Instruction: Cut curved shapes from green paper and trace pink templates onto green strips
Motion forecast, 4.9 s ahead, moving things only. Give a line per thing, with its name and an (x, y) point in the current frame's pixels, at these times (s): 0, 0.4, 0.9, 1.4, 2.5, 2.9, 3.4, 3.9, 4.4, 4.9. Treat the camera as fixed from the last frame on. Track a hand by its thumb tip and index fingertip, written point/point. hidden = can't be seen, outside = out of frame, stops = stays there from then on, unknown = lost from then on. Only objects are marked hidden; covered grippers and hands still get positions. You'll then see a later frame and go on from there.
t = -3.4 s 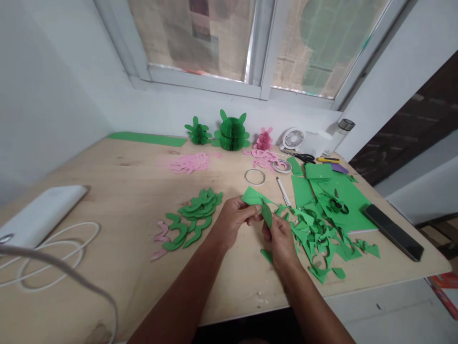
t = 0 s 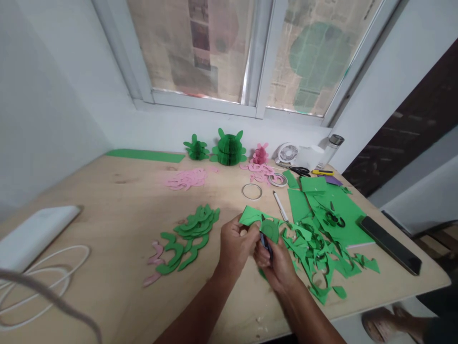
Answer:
green paper piece: (258, 221) (259, 220) (258, 220) (259, 221) (256, 221) (255, 221) (254, 223) (255, 223) (254, 226) (251, 228)
small black thread snips: (265, 243) (265, 243) (265, 242) (264, 242) hidden hidden hidden (257, 221) (258, 223) (257, 226)
left hand: (259, 224)/(256, 231) (259, 224)/(256, 229) (259, 224)/(254, 232) (260, 224)/(254, 233) (257, 219)/(254, 228) (256, 218)/(255, 223) stops
right hand: (267, 232)/(263, 248) (268, 233)/(260, 246) (267, 231)/(260, 246) (265, 231)/(258, 244) (261, 231)/(255, 244) (260, 231)/(256, 244) (257, 231)/(256, 246) (257, 231)/(260, 249) (262, 228)/(263, 251) (260, 229)/(265, 251)

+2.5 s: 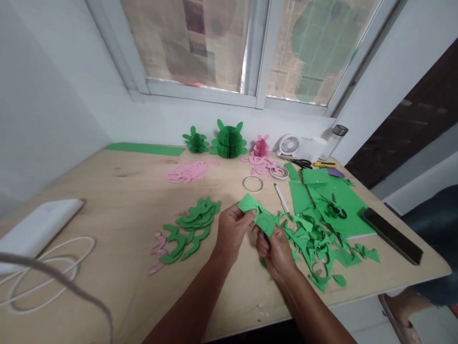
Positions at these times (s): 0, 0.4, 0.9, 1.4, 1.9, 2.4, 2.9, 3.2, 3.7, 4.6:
green paper piece: (256, 212) (255, 212) (254, 214) (255, 215) (254, 217) (251, 219) (245, 223) stops
small black thread snips: hidden hidden hidden (258, 212) (258, 214) (257, 217) (253, 223) stops
right hand: (261, 222)/(255, 235) (260, 223)/(256, 235) (258, 222)/(257, 237) (257, 222)/(261, 240) (262, 220)/(263, 242) (260, 221)/(265, 242) (257, 223)/(263, 244) (256, 223)/(263, 244) (256, 224)/(260, 245) (256, 224)/(257, 245)

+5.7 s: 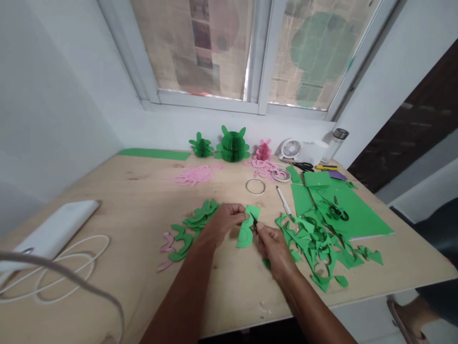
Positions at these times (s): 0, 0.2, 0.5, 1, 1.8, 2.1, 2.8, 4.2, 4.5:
green paper piece: (248, 226) (248, 227) (248, 227) (247, 227) (251, 225) (252, 223) (256, 225) (261, 230) (262, 231)
small black thread snips: (256, 225) (256, 225) (256, 225) (256, 224) (257, 223) (258, 221) (262, 219) stops
right hand: (259, 223)/(255, 240) (259, 222)/(259, 241) (259, 223)/(261, 242) (257, 223)/(259, 242) (260, 222)/(266, 243) stops

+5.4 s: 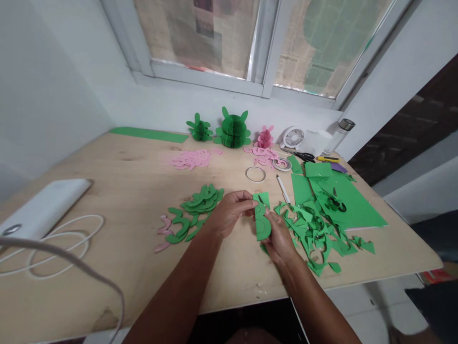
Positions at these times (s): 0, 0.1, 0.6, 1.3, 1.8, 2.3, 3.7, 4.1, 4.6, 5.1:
green paper piece: (262, 217) (262, 217) (262, 217) (262, 217) (262, 217) (260, 218) (248, 218) (246, 220) (245, 222) (248, 218)
small black thread snips: (263, 204) (263, 203) (263, 203) (263, 203) (262, 203) (261, 205) (258, 211) (258, 212) (257, 212) (260, 207)

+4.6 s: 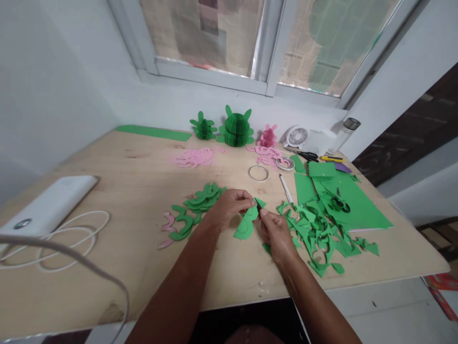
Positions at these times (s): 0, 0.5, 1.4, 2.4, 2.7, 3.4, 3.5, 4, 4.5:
green paper piece: (248, 221) (250, 217) (268, 199) (258, 190) (257, 188) (259, 192) stops
small black thread snips: (260, 211) (263, 206) (285, 203) (275, 207) (269, 211) stops
left hand: (256, 204)/(253, 208) (257, 201)/(254, 204) (261, 197)/(258, 195) (258, 195)/(253, 199) (257, 194)/(249, 195) (262, 197)/(254, 197) stops
right hand: (261, 209)/(267, 230) (266, 207)/(265, 225) (274, 204)/(282, 218) (280, 202)/(268, 212) (272, 205)/(262, 216) (272, 204)/(268, 220) stops

